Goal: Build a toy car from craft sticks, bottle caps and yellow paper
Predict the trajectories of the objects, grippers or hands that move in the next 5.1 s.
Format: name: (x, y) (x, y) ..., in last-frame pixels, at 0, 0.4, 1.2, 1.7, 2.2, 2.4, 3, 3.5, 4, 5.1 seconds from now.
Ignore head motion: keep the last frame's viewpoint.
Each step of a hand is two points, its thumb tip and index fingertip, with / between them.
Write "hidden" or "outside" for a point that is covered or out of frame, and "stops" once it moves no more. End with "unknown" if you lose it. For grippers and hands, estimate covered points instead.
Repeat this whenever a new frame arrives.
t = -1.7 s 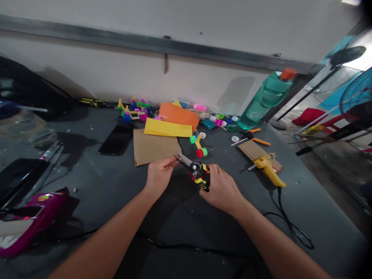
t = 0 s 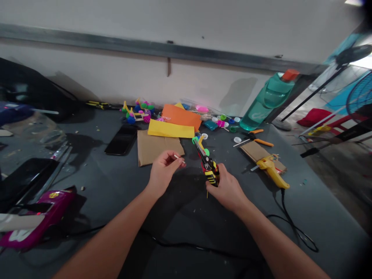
yellow and black snips: (208, 164) (201, 169) (199, 173) (197, 173) (196, 171) (197, 170) (196, 173) (195, 172) (231, 154) (226, 157)
short wooden stick: (179, 159) (181, 157) (180, 160) (178, 159) (177, 160) (180, 158) (177, 157) (176, 158) hidden (185, 169)
left hand: (182, 158)/(179, 158) (179, 155)/(178, 158) (182, 163)/(184, 161) (180, 160)/(183, 162) (179, 160)/(183, 160) (180, 159)/(184, 158) (178, 159)/(182, 159) (178, 159)/(181, 159) (178, 158)/(183, 152) (177, 169)/(184, 170)
right hand: (210, 181)/(216, 176) (206, 185)/(210, 177) (207, 189)/(209, 177) (206, 190)/(207, 178) (203, 189)/(206, 180) (204, 186)/(208, 178) (203, 189)/(206, 178) (202, 190)/(205, 181) (226, 164)/(237, 165) (188, 169)/(186, 171)

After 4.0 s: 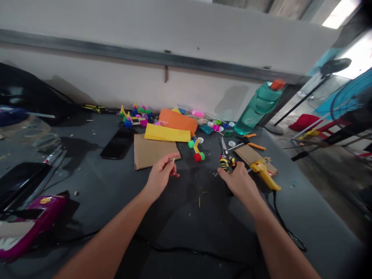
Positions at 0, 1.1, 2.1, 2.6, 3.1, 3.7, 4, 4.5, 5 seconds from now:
yellow and black snips: (226, 157) (217, 164) stops
yellow paper strip: (167, 133) (167, 133) (162, 134) (170, 139) (193, 164) (171, 156) (171, 156) (124, 135) (122, 135)
short wooden stick: hidden (182, 172) (165, 166) (165, 166) (165, 166) (165, 166) (165, 166) (165, 166) (173, 160)
left hand: (174, 161)/(180, 155) (173, 172)/(180, 174) (149, 155)/(150, 150) (161, 156)/(160, 152) (178, 174)/(178, 167) (187, 171)/(188, 167) (172, 161)/(173, 164) (125, 145)/(126, 142) (121, 144)/(122, 145)
right hand: (221, 168)/(231, 168) (184, 172)/(182, 174) (165, 138)/(166, 139) (182, 150)/(176, 149) (231, 154)/(227, 149) (194, 176)/(196, 172) (192, 177)/(195, 175) (186, 171)/(181, 172) (177, 163)/(176, 161)

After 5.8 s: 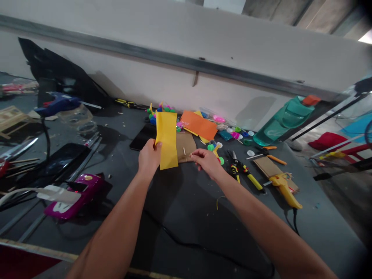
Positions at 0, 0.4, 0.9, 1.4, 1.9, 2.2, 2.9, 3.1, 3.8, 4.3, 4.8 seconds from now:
yellow paper strip: (167, 139) (173, 152) (167, 147) (167, 146) (174, 147) stops
toy car chassis with bottle cap wheels: (216, 152) (216, 152) (216, 152) (216, 152) (216, 152) (218, 154) (217, 159) stops
short wooden stick: (191, 156) (208, 145) (193, 157) (181, 151) (239, 137) (229, 143) (219, 149) stops
left hand: (160, 144)/(159, 148) (167, 151)/(164, 142) (161, 149)/(154, 137) (167, 151)/(163, 139) (208, 153)/(208, 145) (219, 148)/(218, 145) (214, 150)/(215, 147) stops
right hand: (191, 156)/(191, 157) (209, 150)/(208, 147) (196, 158)/(193, 158) (182, 154)/(184, 157) (241, 137)/(240, 141) (234, 145)/(233, 143) (226, 150)/(223, 150) stops

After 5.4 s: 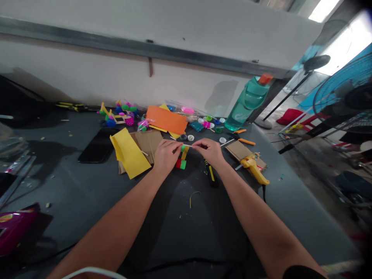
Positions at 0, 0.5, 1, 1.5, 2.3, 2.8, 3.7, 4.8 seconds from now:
short wooden stick: (187, 145) (187, 145) (188, 146) (188, 145) (189, 146) (194, 137) (183, 164) (182, 168)
short wooden stick: (145, 153) (145, 153) (145, 153) (145, 153) (145, 153) (146, 152) (179, 164) (178, 170)
left hand: (181, 146)/(184, 144) (181, 146)/(185, 144) (182, 146)/(185, 145) (182, 147)/(185, 145) (182, 147)/(186, 144) (148, 147)/(152, 147) (181, 161)/(180, 159) (179, 164)/(180, 163)
right hand: (193, 146)/(192, 146) (193, 146)/(192, 146) (193, 146)/(193, 147) (193, 146)/(192, 147) (194, 146)/(193, 145) (200, 139)/(198, 139) (187, 166)/(189, 171) (183, 170)/(186, 174)

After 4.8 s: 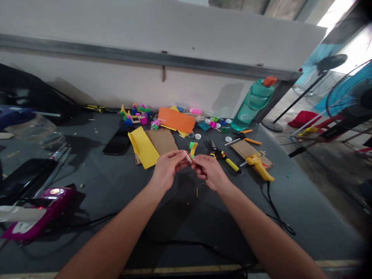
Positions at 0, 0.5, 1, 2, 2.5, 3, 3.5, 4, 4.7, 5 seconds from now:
yellow paper strip: (144, 148) (144, 148) (144, 148) (203, 171) (201, 178) (199, 197) (198, 189) (192, 197) (199, 189) (184, 154)
short wooden stick: (190, 158) (190, 155) (200, 148) hidden hidden (209, 174) (214, 163) (193, 176) (204, 167) (195, 174)
short wooden stick: (188, 158) (161, 141) stops
left hand: (188, 154)/(188, 154) (162, 138)/(160, 142) (143, 146)/(122, 141) (200, 169)/(198, 170) (191, 169)/(188, 180) (195, 185)/(185, 191) (191, 175)/(192, 183) (190, 179)/(196, 185) (201, 191)/(199, 200) (184, 159)/(189, 157)
right hand: (192, 159)/(193, 164) (194, 159)/(196, 165) (203, 153)/(204, 158) (212, 161)/(208, 165) (218, 159)/(214, 162) (211, 177)/(210, 179) (219, 166)/(212, 161) (201, 177)/(199, 179) (215, 169)/(210, 170) (205, 172)/(202, 172)

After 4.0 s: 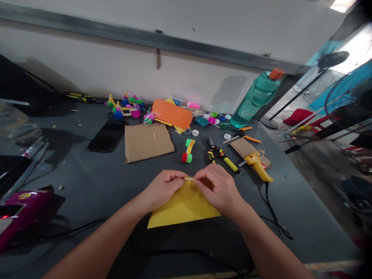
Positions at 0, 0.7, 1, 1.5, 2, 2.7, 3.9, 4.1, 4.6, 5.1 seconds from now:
yellow paper strip: (187, 205) (196, 195) (179, 157) (186, 161) (182, 163) (184, 161) (149, 142) (150, 142) (148, 143) (153, 137)
short wooden stick: (189, 179) (202, 170) (192, 178) (192, 175) (193, 173) (192, 173) (156, 152) (157, 152) (156, 152) (154, 155)
left hand: (186, 182)/(192, 189) (198, 197)/(195, 207) (179, 161)/(185, 159) (191, 174)/(194, 168) (190, 175)/(188, 163) (188, 174)/(187, 163) (157, 150)/(157, 151) (158, 150)/(159, 153) (158, 152)/(158, 155) (157, 154)/(158, 151)
right hand: (198, 180)/(196, 183) (214, 173)/(209, 174) (203, 177)/(200, 177) (198, 175)/(197, 176) (195, 176)/(197, 173) (195, 174)/(198, 174) (161, 156)/(165, 157) (162, 155)/(165, 157) (161, 154)/(165, 157) (198, 134)/(186, 121)

